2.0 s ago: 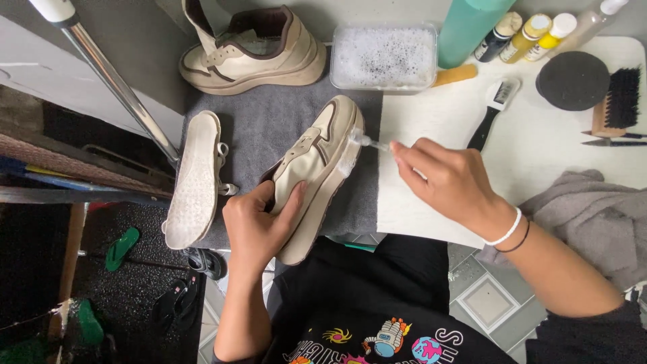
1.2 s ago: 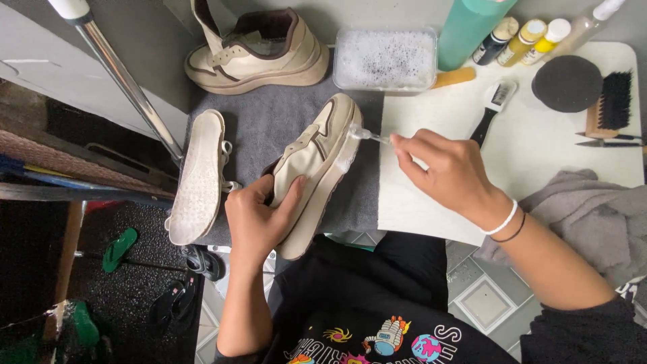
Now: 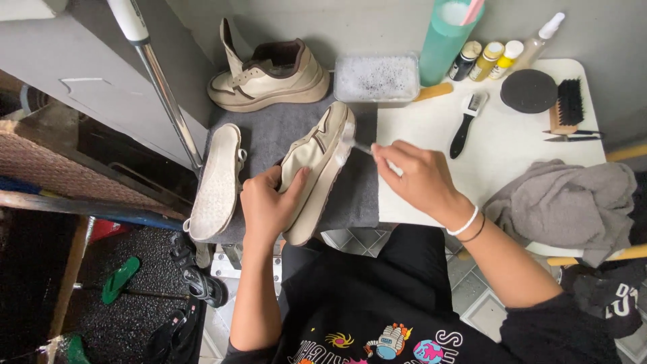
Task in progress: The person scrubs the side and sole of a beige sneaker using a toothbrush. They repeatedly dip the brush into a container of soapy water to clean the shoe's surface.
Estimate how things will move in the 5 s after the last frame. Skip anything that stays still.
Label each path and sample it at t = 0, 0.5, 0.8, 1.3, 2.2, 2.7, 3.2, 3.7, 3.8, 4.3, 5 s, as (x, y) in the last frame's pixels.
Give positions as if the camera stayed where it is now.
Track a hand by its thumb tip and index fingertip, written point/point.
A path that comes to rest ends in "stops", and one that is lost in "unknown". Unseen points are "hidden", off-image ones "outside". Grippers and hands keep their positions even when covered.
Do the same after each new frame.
toothbrush: (371, 151) (373, 143) (381, 121) (378, 121) (375, 139) (370, 150) (375, 136) (365, 162) (370, 152) (371, 145) (367, 157)
right hand: (378, 158)/(375, 160) (379, 148)/(377, 151) (390, 124)/(388, 129) (386, 125)/(386, 131) (382, 145)/(381, 149) (378, 154)/(379, 160) (382, 143)/(384, 149) (373, 167)/(373, 173) (376, 157)/(379, 161) (376, 150)/(380, 158) (374, 161)/(378, 171)

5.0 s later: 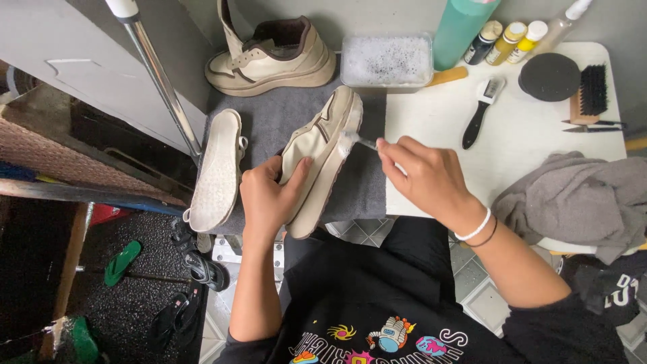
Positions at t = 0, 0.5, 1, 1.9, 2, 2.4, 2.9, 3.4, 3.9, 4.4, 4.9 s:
toothbrush: (376, 148) (386, 129) (376, 151) (402, 115) (395, 106) (387, 111) (382, 142) (369, 163) (384, 130) (372, 157) (381, 139)
right hand: (384, 152)/(388, 163) (393, 135)/(399, 143) (383, 156)/(387, 163) (410, 125)/(412, 129) (405, 113)/(407, 119) (396, 117)/(399, 122) (387, 151)/(388, 153) (373, 165)/(374, 173) (391, 136)/(391, 140) (380, 158)/(377, 164) (388, 144)/(386, 148)

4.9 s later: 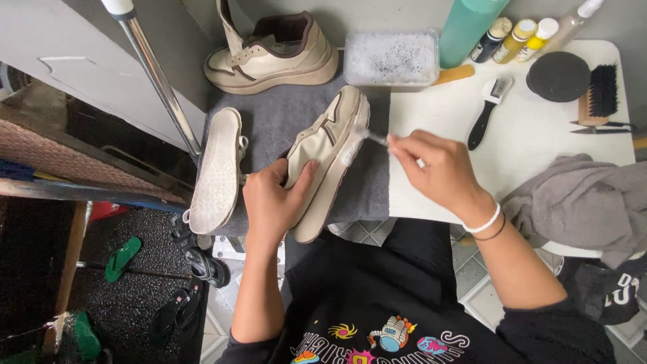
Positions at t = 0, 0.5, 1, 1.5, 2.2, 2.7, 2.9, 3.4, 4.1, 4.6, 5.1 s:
toothbrush: (387, 143) (397, 129) (391, 138) (395, 114) (385, 149) (388, 144) (391, 138) (375, 168) (373, 174) (381, 164) (389, 137)
right hand: (394, 148)/(392, 152) (404, 132)/(404, 141) (397, 142)/(399, 148) (402, 120)/(403, 125) (392, 153)/(394, 159) (393, 148)/(394, 155) (396, 145)/(401, 151) (387, 171)/(385, 180) (384, 176)/(380, 181) (388, 168)/(390, 177) (393, 142)/(397, 147)

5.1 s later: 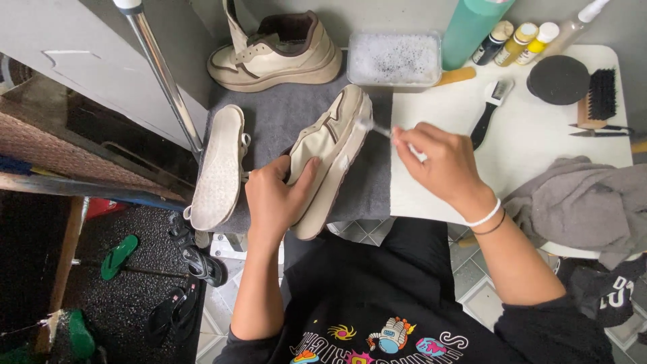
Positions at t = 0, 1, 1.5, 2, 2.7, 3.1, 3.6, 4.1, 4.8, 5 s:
toothbrush: (390, 134) (394, 133) (400, 114) (391, 117) (382, 159) (378, 161) (394, 137) (384, 165) (377, 167) (390, 140)
right hand: (395, 139)/(398, 145) (397, 140)/(399, 144) (405, 121)/(403, 125) (395, 123)/(394, 123) (388, 169)/(387, 172) (385, 168)/(384, 174) (401, 144)/(401, 152) (392, 171)/(390, 178) (383, 171)/(383, 178) (396, 147)/(396, 158)

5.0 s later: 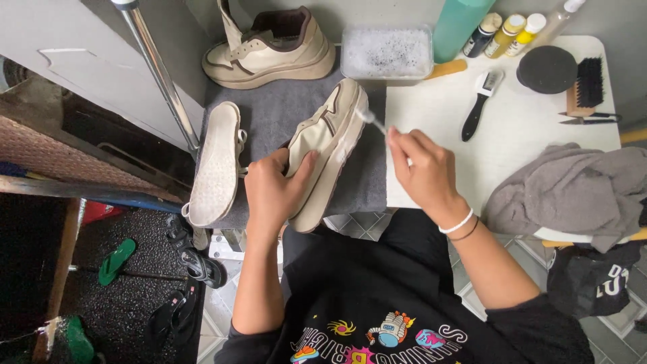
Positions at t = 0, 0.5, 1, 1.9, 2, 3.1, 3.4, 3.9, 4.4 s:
toothbrush: (384, 130) (375, 150) (380, 134) (384, 126) (380, 134) (400, 105) (390, 98) (390, 111) (388, 138)
right hand: (391, 137)/(391, 148) (380, 152)/(380, 159) (386, 141)/(387, 149) (389, 133)/(391, 142) (385, 139)/(385, 146) (404, 108)/(405, 114) (397, 102)/(398, 106) (398, 118)/(400, 124) (393, 146)/(395, 153)

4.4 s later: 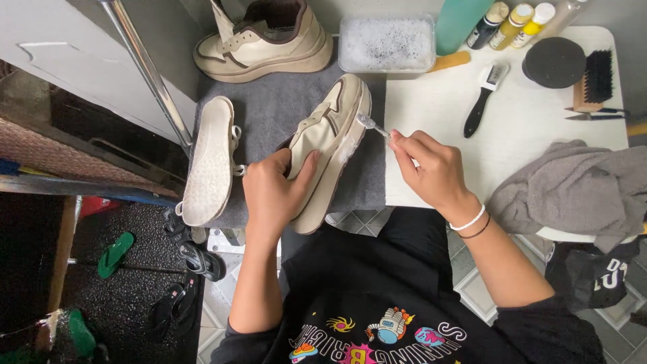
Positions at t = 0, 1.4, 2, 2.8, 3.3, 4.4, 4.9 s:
beige sneaker with brown trim: (328, 150) (327, 153) (329, 153) (328, 154) (324, 153) (296, 144) (295, 143)
toothbrush: (387, 135) (394, 95) (394, 119) (376, 164) (373, 176) (363, 97) (350, 131)
left hand: (310, 153)/(293, 182) (313, 156)/(293, 186) (313, 156)/(294, 186) (314, 154)/(294, 186) (309, 154)/(288, 185) (279, 148)/(273, 163) (280, 148)/(272, 165)
right hand: (393, 144)/(395, 151) (406, 102)/(404, 105) (407, 124)/(404, 129) (384, 169)/(383, 178) (382, 177)/(377, 182) (369, 102)/(368, 111) (357, 137)/(354, 146)

